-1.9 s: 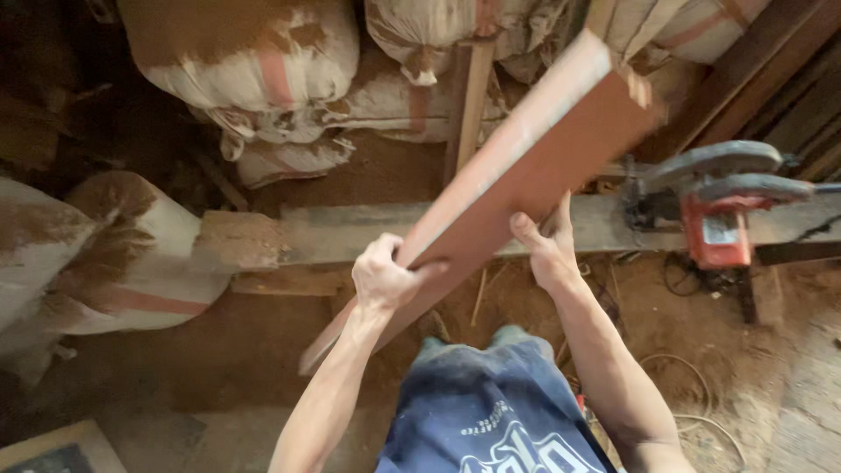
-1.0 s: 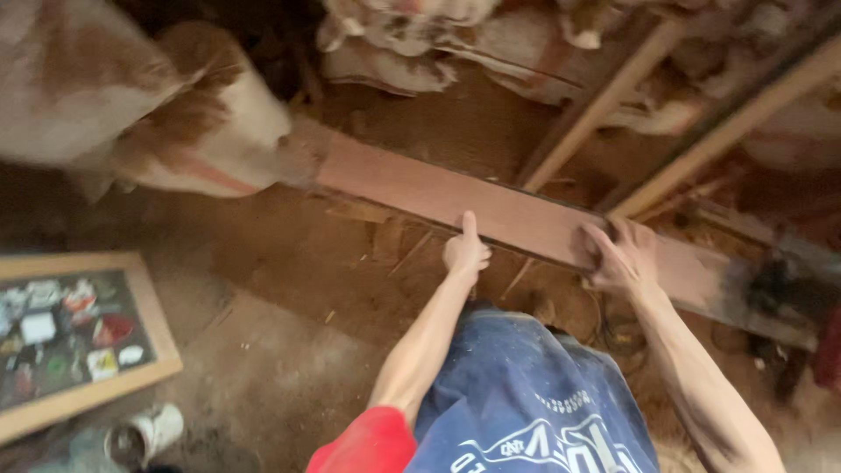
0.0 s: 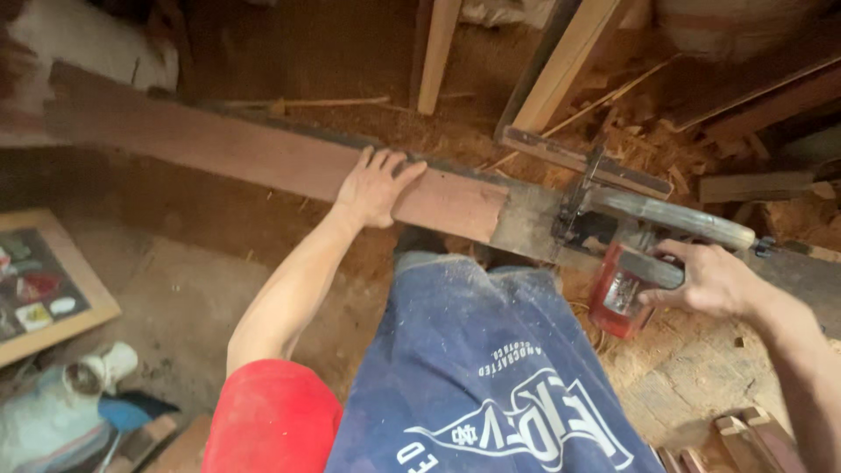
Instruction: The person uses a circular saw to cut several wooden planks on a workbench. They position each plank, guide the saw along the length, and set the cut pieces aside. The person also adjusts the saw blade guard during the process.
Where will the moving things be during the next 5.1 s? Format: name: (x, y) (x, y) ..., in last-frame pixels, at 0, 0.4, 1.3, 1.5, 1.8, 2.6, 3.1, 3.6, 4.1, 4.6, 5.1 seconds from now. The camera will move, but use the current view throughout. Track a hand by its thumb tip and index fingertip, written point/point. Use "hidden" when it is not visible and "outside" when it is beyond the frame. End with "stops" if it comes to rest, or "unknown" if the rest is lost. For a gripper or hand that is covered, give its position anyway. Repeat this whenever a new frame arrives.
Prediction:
reddish-brown wooden plank: (302, 164) (319, 180) (349, 177) stops
red and grey circular saw with edge guide: (650, 247) (705, 249) (630, 244) (605, 233) (591, 230) (558, 225) (545, 231) (529, 226) (531, 226) (524, 224) (509, 226)
left hand: (387, 216)/(422, 163) (412, 229)/(449, 174) (495, 241)/(473, 226) (532, 225)/(510, 243) (522, 219)/(515, 237) (499, 215)/(494, 233) (486, 224)/(482, 237) (473, 222)/(477, 233) (473, 220)/(472, 230) (473, 219)/(471, 231) (454, 222)/(454, 231)
right hand: (647, 300)/(655, 268) (703, 304)/(721, 274) (671, 294)/(638, 258) (648, 278)/(603, 241) (615, 276)/(588, 243) (570, 269)/(565, 242) (556, 276)/(525, 242) (546, 270)/(522, 243) (540, 267)/(541, 257) (534, 270)/(533, 259) (521, 278)/(473, 236)

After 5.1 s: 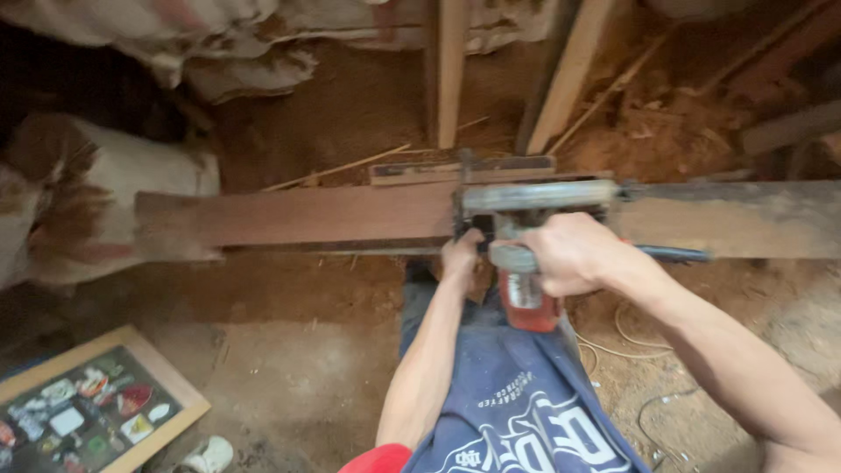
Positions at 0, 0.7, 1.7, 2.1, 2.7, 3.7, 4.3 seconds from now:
red and grey circular saw with edge guide: (528, 230) (518, 235) (502, 230) (470, 235) (486, 235) (456, 232) (422, 235)
left hand: (477, 234)/(479, 243) (474, 239)/(474, 248) (455, 233)/(453, 243) (423, 233)/(423, 238) (434, 236)/(422, 240) (411, 237)/(416, 234) (371, 247)/(375, 253)
right hand: (550, 282)/(493, 249) (538, 282)/(508, 255) (519, 269)/(515, 256) (477, 279)/(468, 259) (492, 278)/(479, 254) (473, 280)/(477, 265) (499, 197)/(498, 159)

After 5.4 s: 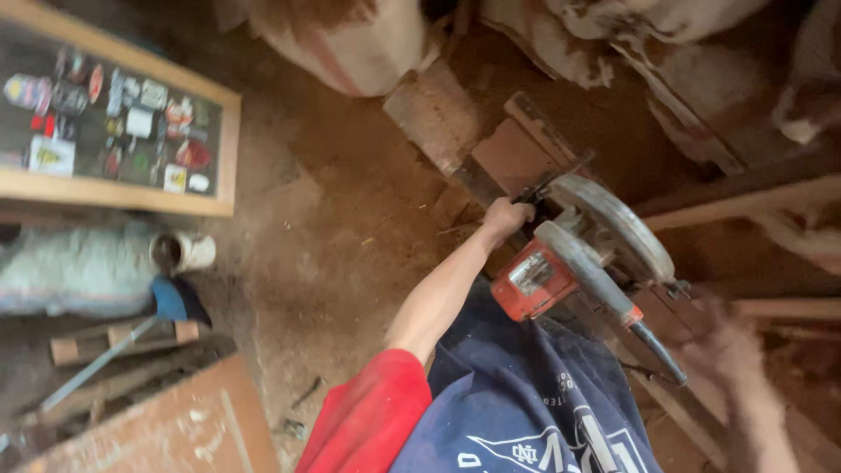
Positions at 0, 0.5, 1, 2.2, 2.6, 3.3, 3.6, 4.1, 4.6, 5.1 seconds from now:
red and grey circular saw with edge guide: (585, 250) (576, 261) (552, 266) (540, 262) (517, 225) (484, 198) (464, 193) (511, 272) outside outside
left hand: (531, 213)/(525, 218) (533, 225)/(523, 228) (518, 227)/(514, 225) (505, 216)/(505, 228) (480, 186)/(488, 200) (454, 182)/(459, 192) (437, 157)/(451, 164) (455, 212)/(449, 199) (572, 338)/(566, 328) (658, 450)/(638, 445)
right hand: (670, 335)/(695, 287) (524, 260)/(557, 238) (501, 263)/(527, 243) (509, 256)/(527, 263) (484, 219)/(499, 219) (445, 201)/(458, 195) (408, 196)/(447, 190) (495, 338)/(513, 313) outside outside

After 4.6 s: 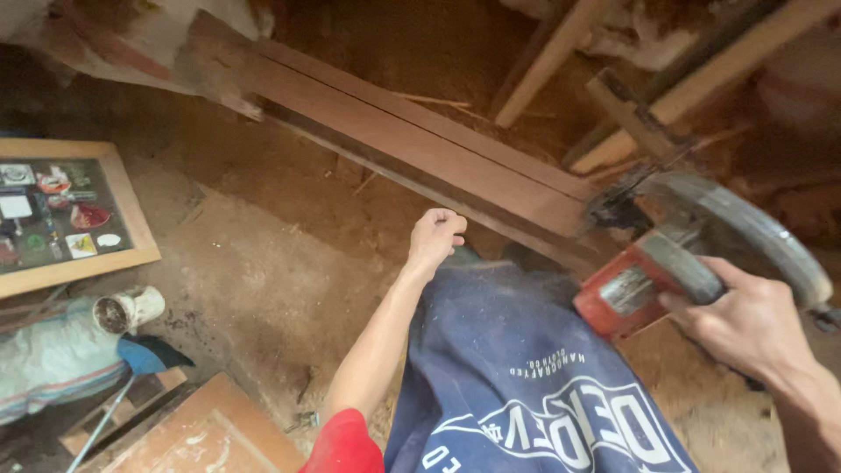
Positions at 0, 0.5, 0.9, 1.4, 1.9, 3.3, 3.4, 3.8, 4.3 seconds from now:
red and grey circular saw with edge guide: (683, 256) (720, 323) (672, 295) (645, 281) (620, 252) (502, 192) (494, 188) (419, 164) (496, 180)
left hand: (460, 221)/(456, 217) (577, 278)/(564, 285) (604, 265)/(588, 280) (580, 253)/(565, 264) (550, 227)/(548, 242) (446, 176)/(429, 184) (440, 174)/(436, 181) (378, 147)/(384, 158) (406, 126)/(395, 135)
right hand: (669, 301)/(685, 265) (703, 378)/(702, 324) (691, 351)/(670, 307) (659, 329)/(647, 293) (638, 300)/(628, 278) (483, 232)/(475, 190) (470, 229)/(461, 184) (366, 181)/(386, 154) (515, 243)/(521, 216)

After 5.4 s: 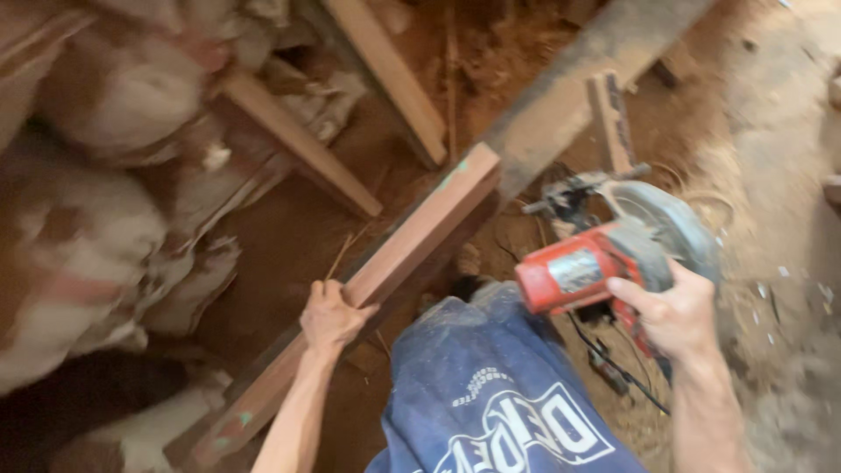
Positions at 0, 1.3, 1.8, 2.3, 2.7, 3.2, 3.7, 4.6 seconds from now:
reddish-brown wooden plank: (361, 286) (272, 386) (303, 379) (304, 401) (296, 404) (294, 384) stops
red and grey circular saw with edge guide: (628, 256) (531, 182) (507, 181) (448, 171) (425, 241) (402, 310) (375, 331) (389, 339)
left hand: (377, 309)/(340, 290) (283, 360)/(282, 407) (313, 340)/(298, 397) (322, 349)/(320, 401) (319, 344)/(313, 402) (344, 411)/(347, 412) (391, 380)/(383, 372) (420, 379)/(426, 372)
right hand: (615, 283)/(626, 255) (574, 213)/(567, 198) (536, 196)/(535, 182) (489, 175)/(484, 168) (466, 253)/(449, 239) (443, 341)/(407, 313) (455, 345)/(418, 333) (435, 284)/(459, 305)

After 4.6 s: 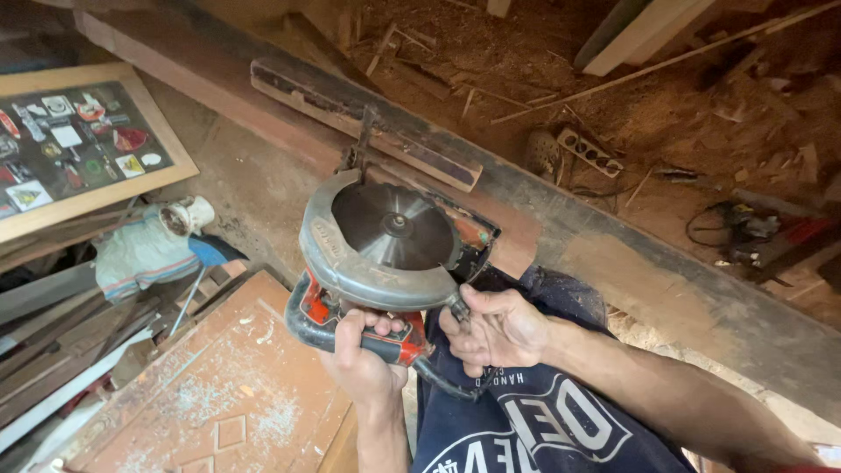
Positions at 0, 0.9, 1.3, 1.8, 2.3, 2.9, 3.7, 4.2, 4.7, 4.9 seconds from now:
red and grey circular saw with edge guide: (384, 256) (376, 262) (378, 257) (381, 255) (385, 261) (384, 273) (380, 274) (377, 247) (380, 255) (382, 243)
left hand: (358, 316)/(368, 322) (358, 314)/(365, 317) (358, 314)/(372, 323) (363, 325)/(372, 326) (405, 325)/(390, 305) (385, 335)/(372, 314) (370, 329)/(353, 311) (377, 311)/(345, 283) (393, 295)/(359, 285) (399, 291)/(374, 280)
right hand: (465, 283)/(451, 330) (453, 310)/(488, 304) (447, 313)/(474, 307) (463, 296)/(454, 321) (462, 312)/(463, 325) (464, 322)/(466, 327) (491, 315)/(488, 284) (465, 293)/(469, 267) (476, 274)/(488, 246) (486, 246)/(496, 225)

